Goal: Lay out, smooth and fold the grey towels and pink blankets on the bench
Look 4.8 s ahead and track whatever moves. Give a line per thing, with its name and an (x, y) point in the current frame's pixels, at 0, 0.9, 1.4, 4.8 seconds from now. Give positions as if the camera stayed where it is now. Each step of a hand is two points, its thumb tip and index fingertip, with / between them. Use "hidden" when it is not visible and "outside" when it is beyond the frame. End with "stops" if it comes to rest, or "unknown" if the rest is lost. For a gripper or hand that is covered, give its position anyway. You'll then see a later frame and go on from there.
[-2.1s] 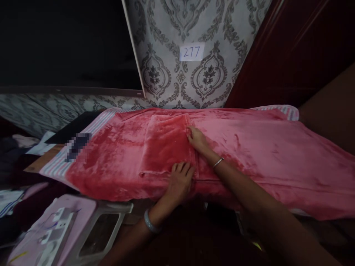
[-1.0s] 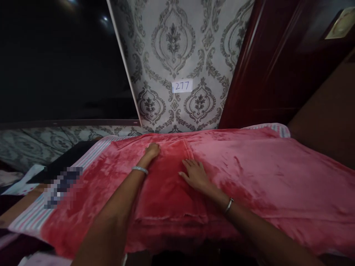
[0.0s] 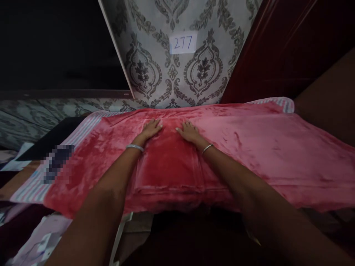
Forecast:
pink fleece blanket: (194, 154) (198, 152) (200, 149) (222, 148)
left hand: (162, 126)/(159, 120) (162, 163)/(162, 149) (178, 120)/(179, 120) (253, 117)/(251, 120)
right hand: (175, 129)/(181, 123) (185, 170)/(185, 153) (189, 168)/(188, 153) (278, 171)/(267, 155)

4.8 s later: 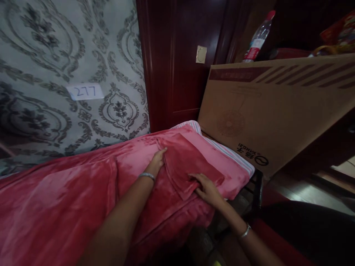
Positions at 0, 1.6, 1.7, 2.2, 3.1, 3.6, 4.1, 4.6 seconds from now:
pink fleece blanket: (153, 185) (135, 200) (135, 199) (133, 198) (133, 199) (132, 198) (133, 194) (136, 195)
left hand: (170, 147)/(172, 148) (143, 156)/(139, 151) (143, 155)/(137, 147) (160, 161)/(151, 153) (163, 152)/(158, 146) (148, 156)/(141, 150) (182, 177)/(176, 165) (162, 206)/(161, 190)
right hand: (197, 189)/(186, 177) (169, 221)/(161, 210) (172, 202)/(166, 192) (171, 161)/(174, 151) (166, 151)/(165, 145) (167, 147)/(166, 143) (178, 163)/(176, 156) (179, 164)/(177, 157)

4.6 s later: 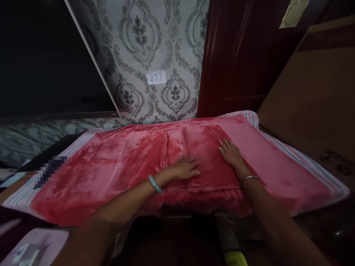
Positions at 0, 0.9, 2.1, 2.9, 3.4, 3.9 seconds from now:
pink fleece blanket: (177, 159) (174, 160) (177, 161) (177, 160) (196, 151) (200, 156)
left hand: (198, 171)/(199, 161) (158, 176)/(158, 161) (145, 156)/(144, 147) (120, 156)/(125, 150) (213, 119)/(207, 110) (178, 136)/(176, 130)
right hand: (220, 147)/(219, 141) (166, 153)/(165, 140) (154, 145)/(158, 139) (154, 157)/(158, 147) (219, 121)/(201, 125) (219, 140)/(218, 138)

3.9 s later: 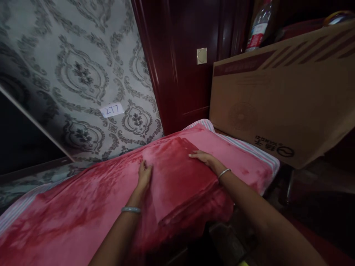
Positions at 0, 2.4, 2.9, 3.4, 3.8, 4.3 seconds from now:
pink fleece blanket: (177, 177) (136, 187) (135, 200) (136, 202) (137, 202) (140, 202)
left hand: (151, 164)/(147, 159) (91, 196)/(89, 182) (93, 203)/(90, 201) (83, 225)/(82, 222) (82, 224)/(84, 218) (84, 225)/(87, 214)
right hand: (188, 156)/(188, 153) (164, 149)/(165, 146) (186, 185)/(185, 179) (174, 182)/(174, 173) (164, 173)/(165, 162) (169, 171)/(170, 162)

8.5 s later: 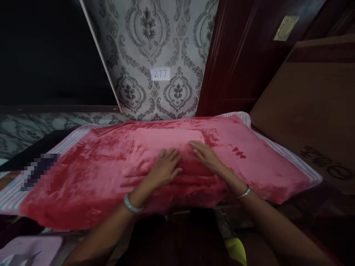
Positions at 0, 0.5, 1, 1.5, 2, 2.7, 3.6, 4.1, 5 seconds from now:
left hand: (178, 169)/(180, 156) (185, 184)/(191, 168) (186, 184)/(191, 168) (172, 188)/(175, 169) (173, 189)/(174, 169) (153, 179)/(155, 163) (154, 171)/(154, 160) (139, 172)/(138, 164) (121, 173)/(129, 156)
right hand: (194, 151)/(188, 143) (184, 139)/(181, 134) (185, 134)/(183, 129) (165, 146)/(160, 139) (168, 139)/(167, 134) (143, 142)/(141, 136) (196, 163)/(194, 153) (202, 164)/(206, 154) (214, 176)/(208, 155)

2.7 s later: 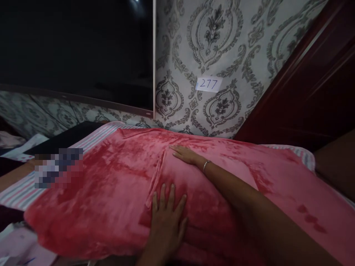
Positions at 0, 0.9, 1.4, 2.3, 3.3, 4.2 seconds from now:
pink fleece blanket: (204, 196) (204, 188) (207, 196) (205, 193) (209, 206) (210, 205)
left hand: (179, 213)/(186, 193) (183, 206)/(184, 188) (167, 205)/(166, 189) (142, 193)/(155, 173) (172, 144)/(170, 145) (212, 238)/(228, 221)
right hand: (171, 155)/(169, 147) (244, 212)/(239, 193) (255, 219)/(257, 199) (273, 245)/(264, 205) (275, 171)/(269, 181) (223, 169)/(217, 160)

